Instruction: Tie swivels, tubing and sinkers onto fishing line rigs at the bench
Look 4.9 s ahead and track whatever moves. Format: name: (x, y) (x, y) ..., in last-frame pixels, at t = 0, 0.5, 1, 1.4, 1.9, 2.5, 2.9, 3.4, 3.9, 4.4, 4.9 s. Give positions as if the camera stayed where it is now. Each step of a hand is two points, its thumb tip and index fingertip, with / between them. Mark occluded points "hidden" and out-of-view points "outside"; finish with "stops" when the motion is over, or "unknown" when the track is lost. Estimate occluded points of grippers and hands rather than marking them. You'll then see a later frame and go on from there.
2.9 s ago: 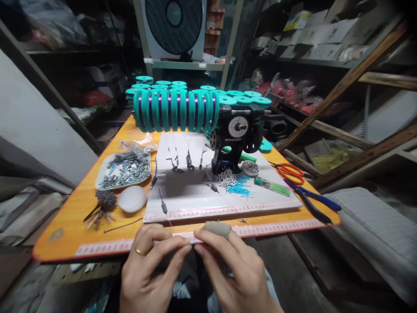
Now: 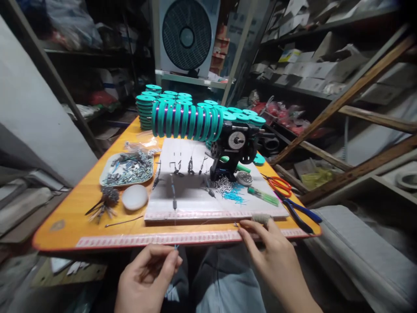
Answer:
fishing line rig with sinker and swivel: (175, 204) (177, 205) (182, 202) (183, 203) (177, 202) (193, 199) (191, 202) (189, 194) (190, 201) (192, 206) (193, 209)
thin purple thread: hidden hidden (217, 178) (214, 195) (211, 185) (212, 185) (209, 201) (220, 180) (212, 198) (221, 201) (218, 186)
left hand: (182, 251)/(175, 259) (189, 244)/(185, 251) (200, 241)/(194, 250) (208, 238)/(198, 250) (189, 234)/(190, 245) (192, 236)/(194, 246) (196, 240)/(197, 249) (196, 248)/(208, 253) (205, 242)/(202, 249) (219, 248)/(214, 260) (190, 242)/(201, 249)

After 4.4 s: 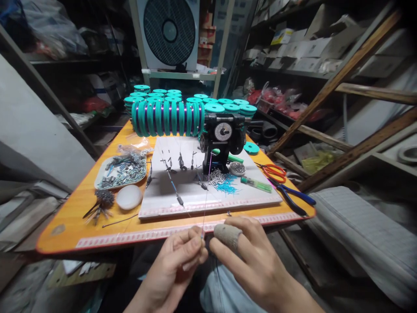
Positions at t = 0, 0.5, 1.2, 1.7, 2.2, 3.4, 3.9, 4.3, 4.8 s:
fishing line rig with sinker and swivel: (180, 200) (179, 203) (183, 198) (186, 188) (188, 197) (185, 192) (191, 198) (184, 201) (190, 193)
thin purple thread: (207, 193) (202, 178) (202, 179) (204, 172) (206, 180) (205, 173) (206, 176) (202, 184) (207, 175)
left hand: (205, 237)/(203, 248) (178, 234)/(187, 240) (187, 229)/(182, 246) (184, 238)/(195, 241) (192, 232)/(186, 248) (185, 241)/(195, 249) (187, 236)/(191, 245) (193, 234)/(187, 252) (189, 246)/(202, 247)
right hand: (224, 248)/(209, 243) (192, 221)/(179, 223) (188, 240)/(190, 243) (186, 210)/(179, 216) (193, 250)/(190, 240) (189, 215)/(180, 218) (189, 232)/(184, 237) (199, 237)/(186, 243) (192, 215)/(185, 221)

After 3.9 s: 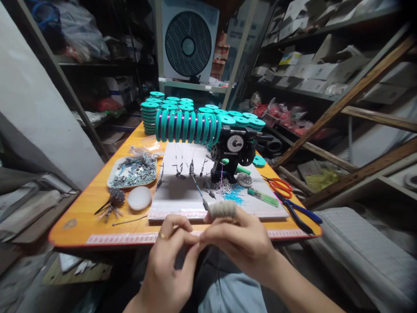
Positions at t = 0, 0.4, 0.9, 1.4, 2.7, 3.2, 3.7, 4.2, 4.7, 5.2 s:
fishing line rig with sinker and swivel: (205, 204) (198, 206) (203, 200) (205, 205) (195, 206) (192, 203) (193, 203) (193, 210) (198, 207) (199, 205)
thin purple thread: (221, 184) (217, 191) (222, 183) (220, 192) (219, 185) (213, 199) (213, 201) (222, 203) stops
left hand: (199, 241)/(203, 251) (206, 240)/(200, 257) (201, 251)/(215, 253) (206, 240)/(201, 259) (195, 252)/(211, 253) (203, 242)/(198, 263) (204, 245)/(203, 259) (217, 252)/(219, 257) (224, 253)/(222, 257) (224, 253)/(220, 256)
right hand: (206, 237)/(199, 242) (213, 244)/(203, 247) (206, 221)/(200, 226) (207, 254)/(203, 250) (203, 225)/(194, 232) (215, 249)/(211, 246) (217, 263)/(210, 267) (233, 254)/(232, 253) (234, 263)/(229, 263) (227, 264)/(226, 271)

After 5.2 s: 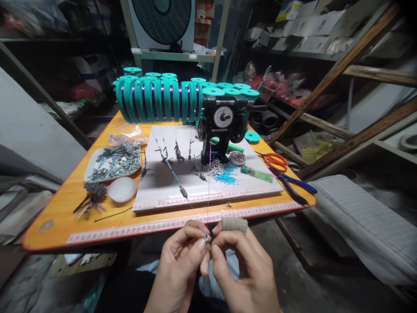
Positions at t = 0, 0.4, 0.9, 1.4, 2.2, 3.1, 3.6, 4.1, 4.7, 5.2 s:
left hand: (211, 240)/(207, 242) (211, 238)/(210, 239) (210, 238)/(207, 239) (212, 242)/(210, 236) (212, 239)/(211, 242) (226, 240)/(216, 242) (215, 238)/(212, 237) (216, 238)/(212, 237) (212, 236)/(209, 233) (211, 235)/(208, 230)
right hand: (217, 247)/(214, 256) (216, 247)/(213, 256) (220, 248)/(210, 247) (211, 243)/(188, 237) (225, 232)/(219, 245) (236, 244)/(216, 236) (219, 244)/(219, 250) (221, 241)/(223, 249) (216, 251)/(211, 257) (221, 259)/(206, 258)

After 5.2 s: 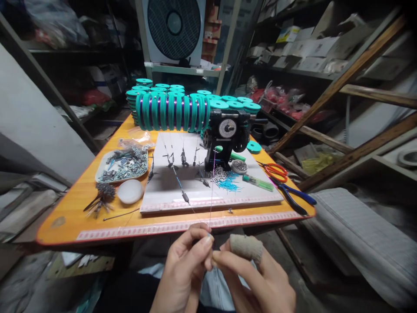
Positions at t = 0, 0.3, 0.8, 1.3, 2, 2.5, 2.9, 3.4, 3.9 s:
fishing line rig with sinker and swivel: (186, 197) (186, 196) (184, 196) (185, 196) (188, 196) (187, 197) (187, 197) (175, 195) (169, 202)
thin purple thread: (212, 191) (213, 191) (210, 190) (211, 190) (214, 192) (213, 191) (214, 190) (201, 185) (198, 184)
left hand: (216, 235)/(212, 232) (215, 236)/(211, 233) (210, 234)/(210, 231) (211, 234)/(213, 235) (215, 243)/(213, 240) (220, 247)/(211, 245) (220, 242)/(211, 242) (191, 226)/(189, 231) (176, 245)/(169, 260)
right hand: (224, 260)/(211, 257) (216, 259)/(209, 255) (214, 254)/(206, 243) (224, 233)/(218, 240) (232, 212)/(226, 217) (233, 213)/(227, 216) (233, 213)/(227, 217) (221, 220)/(213, 224) (205, 229)/(197, 232)

